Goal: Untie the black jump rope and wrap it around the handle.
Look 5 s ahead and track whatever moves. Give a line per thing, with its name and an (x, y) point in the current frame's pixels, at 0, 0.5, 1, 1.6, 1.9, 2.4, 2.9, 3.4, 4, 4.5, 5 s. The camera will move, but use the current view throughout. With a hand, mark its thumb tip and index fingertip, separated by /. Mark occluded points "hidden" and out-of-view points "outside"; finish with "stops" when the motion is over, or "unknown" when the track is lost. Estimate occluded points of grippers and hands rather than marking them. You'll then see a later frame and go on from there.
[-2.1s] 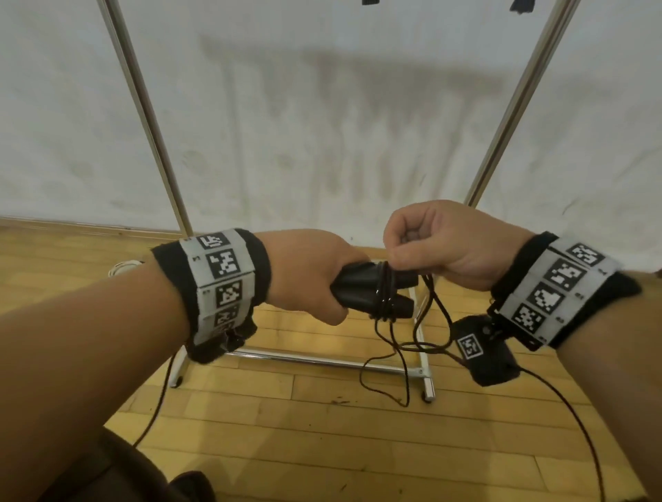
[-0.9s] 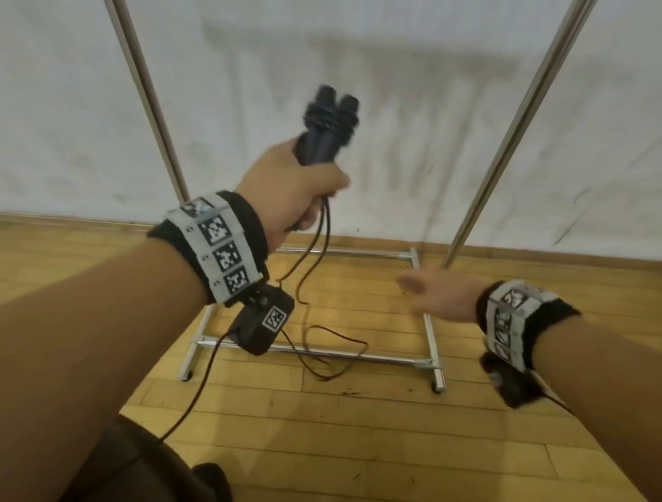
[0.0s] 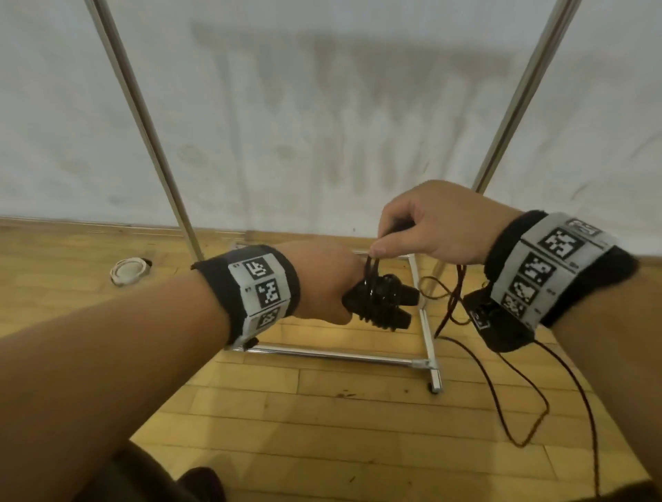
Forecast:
black jump rope: (372, 298) (388, 257) (388, 288) (356, 255) (383, 304) (393, 246) (254, 119) (358, 202) (340, 220) (370, 306) (381, 242)
left hand: (347, 303)/(346, 294) (401, 292)/(369, 269) (359, 290)/(360, 284) (328, 260)/(325, 264) (368, 296)/(366, 290) (391, 287)/(385, 270) (282, 154)/(274, 149) (366, 233)/(355, 231) (329, 253)/(326, 260) (351, 303)/(342, 304) (346, 233)/(350, 180)
right hand: (368, 247)/(383, 254) (397, 224)/(401, 251) (385, 256)/(400, 268) (359, 300)/(375, 309) (382, 306)/(389, 297) (387, 207)/(385, 231) (432, 391)/(447, 381) (364, 246)/(333, 226) (357, 267)/(374, 284) (344, 307)/(374, 303) (373, 226)/(390, 262)

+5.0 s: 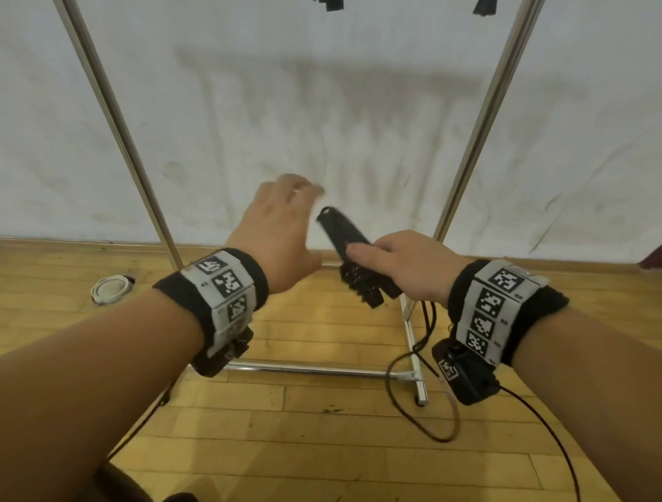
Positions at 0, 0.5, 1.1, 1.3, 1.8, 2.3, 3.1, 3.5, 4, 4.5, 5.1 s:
black jump rope: (355, 258) (345, 254) (350, 231) (324, 207) (357, 320) (315, 243) (318, 304) (312, 237) (339, 331) (322, 265) (303, 243)
left hand: (322, 249)/(325, 198) (373, 272)/(368, 263) (364, 232)/(373, 237) (340, 202)/(344, 215) (377, 337)/(371, 322) (331, 252)/(327, 249) (339, 297)/(337, 298) (333, 211)/(334, 232) (357, 335)/(347, 327) (334, 260)/(334, 256) (312, 240)/(315, 237)
right hand: (345, 242)/(365, 277) (348, 224)/(360, 275) (355, 198)/(371, 252) (387, 194)/(409, 240) (379, 283)/(387, 294) (349, 255)/(354, 272) (342, 267)/(345, 281) (362, 250)/(373, 270) (343, 264)/(344, 274) (360, 230)/(355, 239) (348, 243)/(349, 268)

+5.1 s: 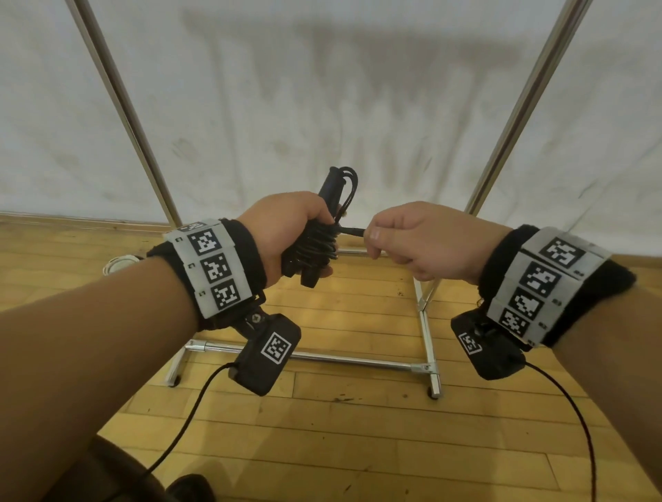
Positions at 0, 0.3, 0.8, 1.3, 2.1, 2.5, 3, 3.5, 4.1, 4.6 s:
black jump rope: (320, 230) (320, 232) (332, 216) (341, 288) (340, 242) (353, 233) (345, 221) (347, 230) (344, 246) (341, 244)
left hand: (330, 227)/(332, 223) (335, 213)/(335, 220) (349, 184)/(355, 206) (368, 286)/(365, 276) (364, 213)/(364, 242) (372, 207)/(372, 220) (361, 187)/(371, 209) (375, 204)/(375, 218) (369, 230)/(370, 203) (360, 219)/(369, 211)
right hand: (370, 232)/(371, 260) (380, 221)/(382, 252) (394, 210)/(384, 229) (346, 235)/(352, 231) (389, 180)/(366, 165) (380, 195)/(364, 185) (377, 194)/(367, 181) (374, 202)/(353, 192) (391, 241)/(360, 168) (359, 192)/(369, 237)

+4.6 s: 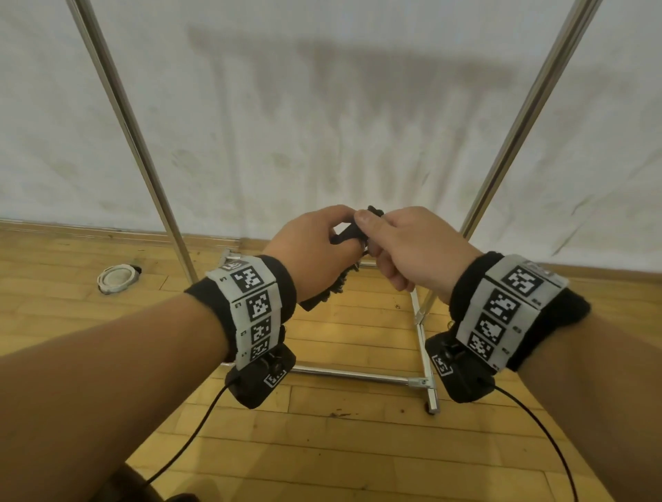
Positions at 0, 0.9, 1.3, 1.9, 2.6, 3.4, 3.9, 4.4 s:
black jump rope: (341, 261) (320, 273) (325, 271) (310, 272) (338, 286) (374, 261) (342, 249) outside
left hand: (361, 237)/(370, 228) (346, 257)/(344, 258) (358, 272)/(357, 263) (331, 272)/(341, 252) (383, 275)/(371, 259) (373, 218)/(378, 207) (340, 121)/(333, 134) outside
right hand: (360, 210)/(369, 254) (358, 258)/(372, 277) (346, 239)/(355, 264) (386, 228)/(402, 259) (388, 178)/(391, 201) (366, 162)/(369, 189) (343, 86)/(340, 103) outside

